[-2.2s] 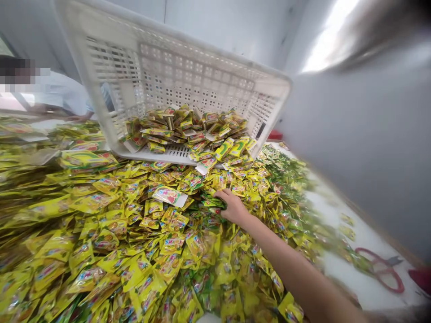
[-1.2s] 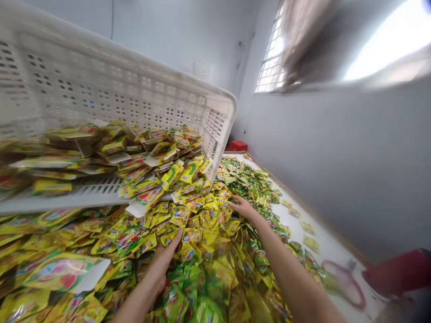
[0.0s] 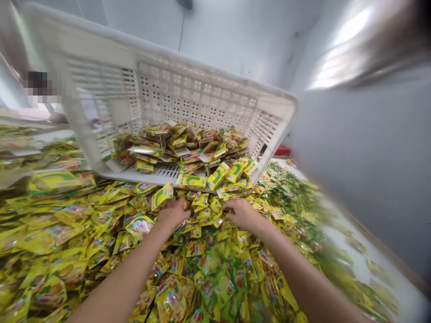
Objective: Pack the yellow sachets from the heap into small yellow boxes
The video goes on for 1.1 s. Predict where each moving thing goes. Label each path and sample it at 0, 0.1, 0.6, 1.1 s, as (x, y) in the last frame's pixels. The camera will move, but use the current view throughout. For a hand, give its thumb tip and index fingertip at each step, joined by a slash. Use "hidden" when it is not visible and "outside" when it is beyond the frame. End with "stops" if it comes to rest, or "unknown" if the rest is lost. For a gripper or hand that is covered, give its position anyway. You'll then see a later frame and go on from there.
white plastic crate: (172, 108) (172, 108) (182, 119) (164, 103)
left hand: (191, 209)/(188, 202) (191, 228)/(190, 218) (162, 146)/(176, 148) (13, 81)/(2, 10)
right hand: (229, 214)/(225, 209) (227, 192)/(225, 189) (268, 124)/(274, 122) (297, 187)/(302, 184)

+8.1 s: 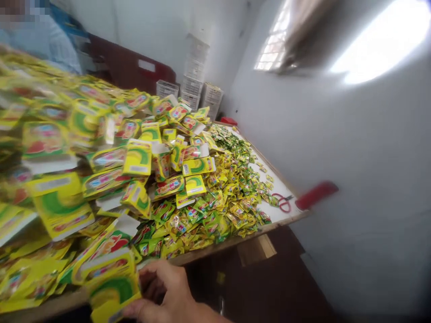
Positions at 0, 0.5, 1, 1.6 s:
small yellow box: (113, 285) (139, 256) (155, 238) (186, 233)
right hand: outside/(134, 283) (212, 226)/(209, 218) (222, 199)/(219, 188) (225, 194)/(230, 193)

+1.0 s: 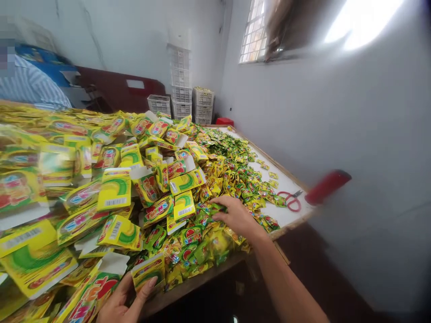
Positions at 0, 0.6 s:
small yellow box: (149, 273) (179, 264)
left hand: (151, 279)/(143, 270) (179, 270)/(179, 249)
right hand: (214, 216)/(210, 205) (214, 214)/(220, 211)

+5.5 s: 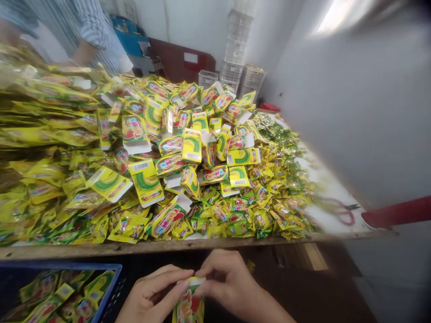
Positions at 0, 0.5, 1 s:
right hand: (196, 288)/(198, 281) (237, 235)/(238, 231) (223, 222)/(217, 220)

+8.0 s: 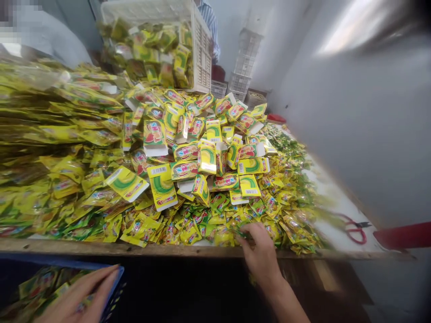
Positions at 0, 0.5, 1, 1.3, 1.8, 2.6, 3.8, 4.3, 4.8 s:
small yellow box: (162, 187) (162, 187) (162, 187) (162, 187) (169, 185) (201, 277) (187, 293) (186, 305) hidden
small bunch of green sachets: (241, 233) (188, 233) (198, 229) (197, 233) (214, 231) (208, 266) hidden hidden hidden
right hand: (239, 235)/(239, 234) (192, 234)/(187, 229) (199, 237)/(198, 233) (200, 233)/(198, 233) (213, 230)/(209, 229) (214, 270)/(209, 257) (191, 275)/(191, 271) (200, 282)/(195, 280) (211, 232)/(212, 230)

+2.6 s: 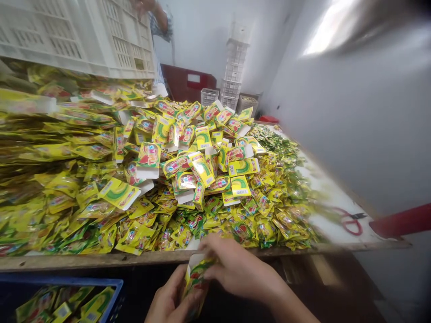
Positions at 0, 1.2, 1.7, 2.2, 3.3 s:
small yellow box: (196, 280) (183, 297) (182, 308) hidden hidden
yellow-green sachets: hidden hidden hidden (210, 229) (184, 242)
left hand: (202, 286)/(205, 264) (179, 279)/(184, 266) unknown
right hand: (207, 271)/(202, 259) (185, 277)/(186, 274) (194, 284)/(189, 283) (205, 235)/(206, 234) (179, 250)/(184, 242)

